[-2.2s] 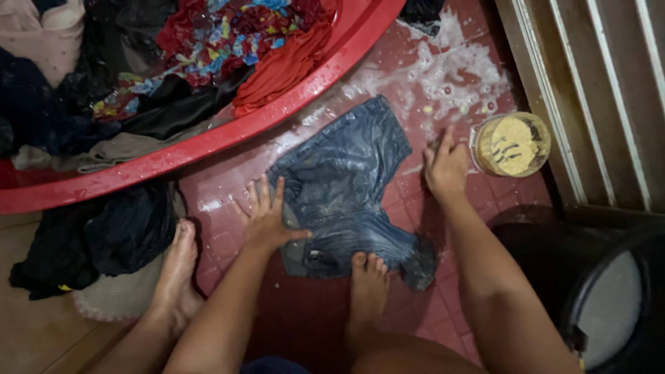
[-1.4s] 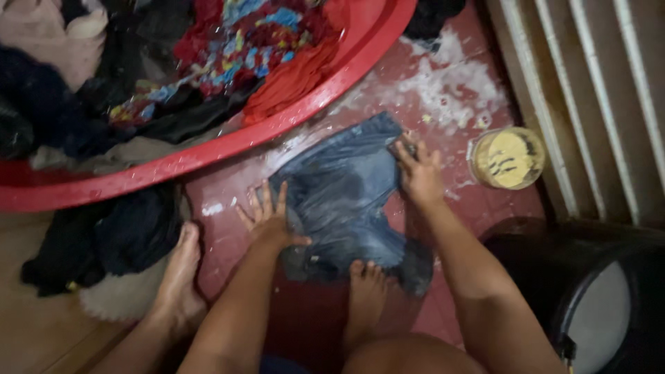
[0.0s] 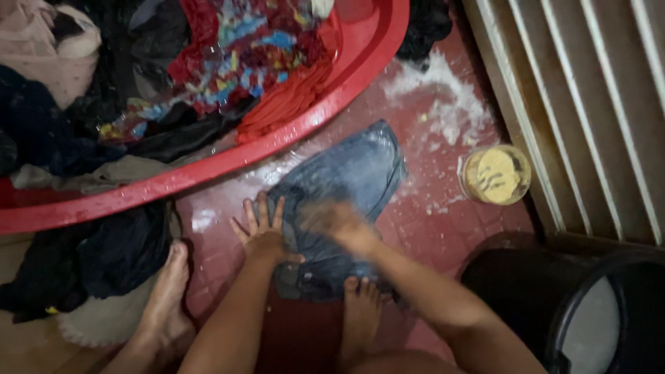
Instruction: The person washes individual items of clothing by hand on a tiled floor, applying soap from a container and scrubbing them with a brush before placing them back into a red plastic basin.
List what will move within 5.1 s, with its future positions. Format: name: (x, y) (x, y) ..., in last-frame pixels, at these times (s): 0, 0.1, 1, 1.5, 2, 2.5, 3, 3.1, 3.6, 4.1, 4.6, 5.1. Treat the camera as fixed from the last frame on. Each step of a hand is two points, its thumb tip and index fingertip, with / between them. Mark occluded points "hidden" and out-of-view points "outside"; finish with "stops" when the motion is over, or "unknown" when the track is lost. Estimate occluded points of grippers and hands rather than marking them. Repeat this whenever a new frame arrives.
blue denim shorts: (338, 203) (340, 216) (333, 212) (362, 209) (46, 250) (43, 274) stops
wooden scrub brush: (317, 216) (415, 162) (419, 127) (414, 166) stops
navy jersey with white number: (44, 127) (44, 127) (44, 127) (44, 127) (44, 127) (44, 127) (44, 127) (44, 127) outside outside outside (8, 35)
left hand: (302, 263)/(279, 195) (301, 261)/(278, 193) (302, 258)/(279, 191) (340, 231)/(344, 216) (10, 263)/(28, 245) (32, 180)/(26, 184) outside outside (50, 110)/(53, 102) (45, 122)/(57, 105) outside/(2, 101) (166, 42)/(168, 25)
right hand: (363, 175)/(359, 164) (386, 170)/(379, 159) (412, 138)/(411, 120) (374, 242)/(355, 184) (180, 246)/(129, 223) (87, 241)/(77, 226) (107, 160)/(75, 138) (116, 155)/(78, 130) (128, 141)/(88, 99) (163, 154)/(126, 101) (151, 136)/(113, 82) (220, 9)/outside

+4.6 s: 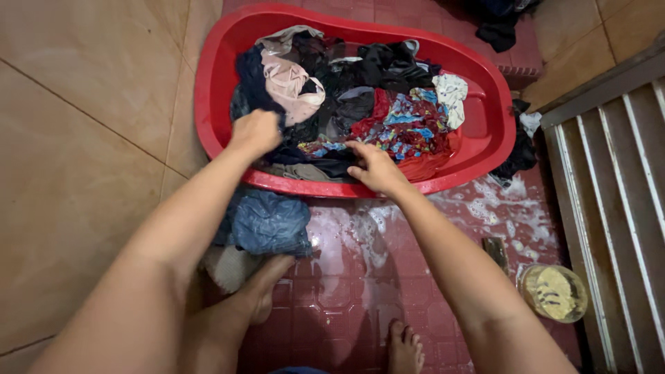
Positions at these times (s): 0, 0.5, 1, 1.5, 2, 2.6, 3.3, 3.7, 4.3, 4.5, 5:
wooden scrub brush: (496, 253) (496, 253) (496, 253) (496, 253) (496, 253) (496, 253) (496, 253) (496, 253) (493, 241) (492, 237) (536, 279)
navy jersey with white number: (260, 102) (338, 110) (348, 126) (374, 129) stops
black striped shorts: (253, 122) (253, 122) (255, 113) (288, 101) (380, 113) (493, 231) (408, 230) (440, 239) (421, 256) (415, 252) (409, 254)
left hand: (272, 133)/(273, 128) (419, 137)/(418, 130) (255, 135)/(224, 104) (327, 101)/(325, 107) (499, 113)/(487, 117) (440, 241)/(439, 240) (372, 251)/(376, 233) (456, 245)/(448, 242) (405, 221)/(398, 207) (378, 255)/(391, 240) (365, 267)/(361, 257)
right hand: (347, 172)/(346, 140) (409, 126)/(393, 115) (407, 121)/(429, 98) (331, 155)/(348, 109) (399, 114)/(416, 104) (554, 193)/(540, 196) (385, 287)/(399, 262) (407, 280)/(428, 254) (475, 240)/(476, 230) (459, 256)/(465, 241) (445, 298)/(451, 305)

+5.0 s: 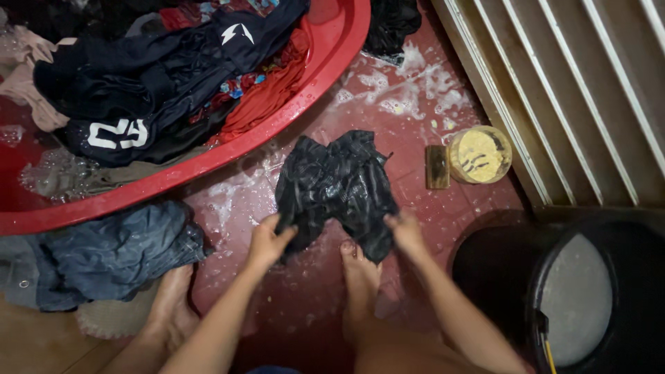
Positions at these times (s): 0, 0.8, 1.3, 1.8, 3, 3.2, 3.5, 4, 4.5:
black striped shorts: (335, 189) (361, 150) (350, 173) (354, 178) (342, 190) (344, 184) (345, 188) (325, 197) (329, 202)
clear tub of yellow soap: (479, 155) (479, 155) (479, 155) (479, 155) (478, 157) (464, 168) (465, 173) (458, 173) (458, 173)
left hand: (293, 231)/(285, 222) (304, 198)/(305, 194) (270, 208)/(268, 200) (254, 229)/(254, 216) (306, 210)/(315, 171) (326, 182)/(345, 155) (327, 187)/(345, 158) (303, 258)/(291, 200) (302, 261)/(287, 198)
right hand: (388, 212)/(398, 214) (419, 197)/(428, 187) (425, 236)/(420, 240) (458, 239)/(463, 243) (443, 177)/(459, 173) (449, 180)/(455, 180) (453, 180)/(458, 181) (339, 196)/(334, 196) (299, 244)/(290, 213)

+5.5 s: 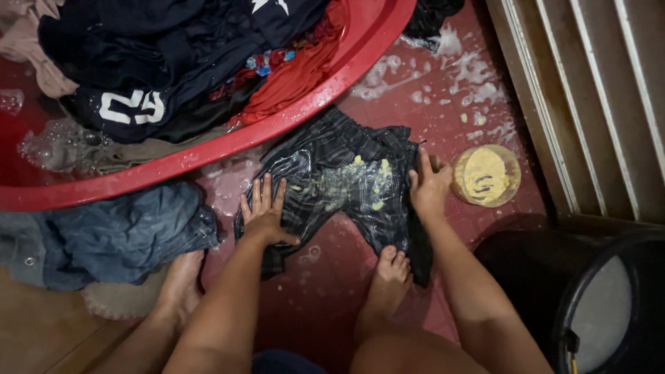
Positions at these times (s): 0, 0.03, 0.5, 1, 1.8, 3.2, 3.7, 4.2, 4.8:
wooden scrub brush: (428, 166) (428, 166) (380, 150) (315, 190) (299, 197) (351, 191) (321, 194) (369, 135) (293, 185)
black striped shorts: (338, 182) (338, 182) (338, 176) (342, 174) (340, 173) (348, 178) (343, 175) (340, 178) (344, 168)
right hand: (414, 170)/(429, 146) (412, 168)/(428, 144) (361, 159)/(356, 151) (341, 160)/(330, 163) (341, 151)/(329, 144) (368, 183)/(361, 182) (338, 192)/(327, 182) (350, 142)/(346, 137) (308, 176)/(301, 165)

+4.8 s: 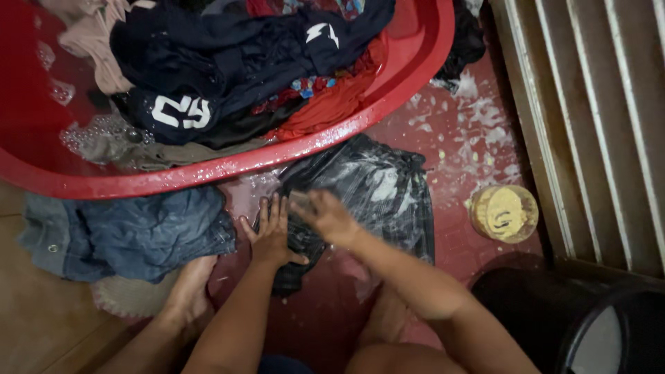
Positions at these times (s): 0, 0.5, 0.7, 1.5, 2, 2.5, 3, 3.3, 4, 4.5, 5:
wooden scrub brush: (306, 204) (394, 184) (365, 196) (377, 221) (326, 227) (430, 193) (459, 171) (458, 183) stops
black striped shorts: (353, 192) (347, 194) (346, 195) (351, 195) (354, 196) (357, 194) (361, 191) (362, 199) (448, 136) (379, 174) (365, 178)
left hand: (305, 262)/(280, 195) (300, 264)/(276, 195) (300, 266)/(277, 195) (294, 263)/(277, 191) (300, 264)/(280, 192) (302, 260)/(283, 191) (337, 191)/(314, 145) (336, 168)/(331, 157) (382, 153)/(404, 148) (338, 195)/(349, 187) (317, 215)/(324, 201)
right hand: (319, 196)/(315, 185) (372, 202)/(366, 186) (362, 210)/(357, 191) (404, 213)/(395, 204) (332, 227)/(317, 221) (424, 190)/(417, 176) (449, 166)/(459, 153) (413, 179)/(408, 177) (438, 209)/(447, 206) (380, 224)/(388, 205) (378, 237)/(382, 231)

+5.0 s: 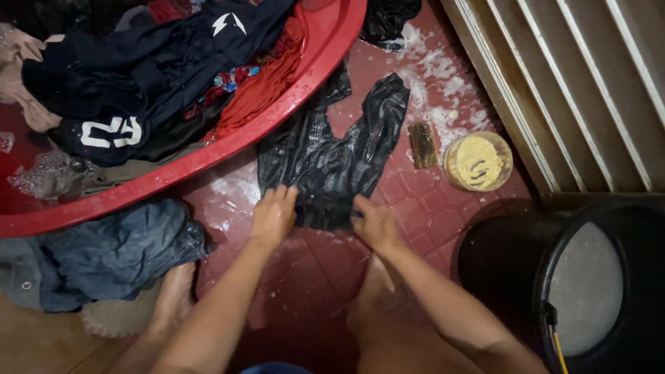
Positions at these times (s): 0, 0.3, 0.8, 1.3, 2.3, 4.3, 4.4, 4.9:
wooden scrub brush: (423, 144) (423, 144) (421, 154) (327, 164) (280, 225) (293, 187) (288, 166) (372, 124)
black striped shorts: (327, 161) (327, 172) (315, 195) (307, 197) (305, 191) (312, 201) (310, 201) (309, 195)
left hand: (291, 209)/(294, 194) (286, 224)/(297, 211) (305, 256)/(301, 242) (299, 263)/(246, 217) (301, 260)/(252, 212) stops
right hand: (355, 215)/(358, 208) (348, 257)/(348, 250) (408, 161)/(418, 144) (312, 182)/(302, 172) (304, 187)/(297, 196) (311, 166)/(307, 157) (299, 172)/(294, 161) (368, 133)/(359, 124)

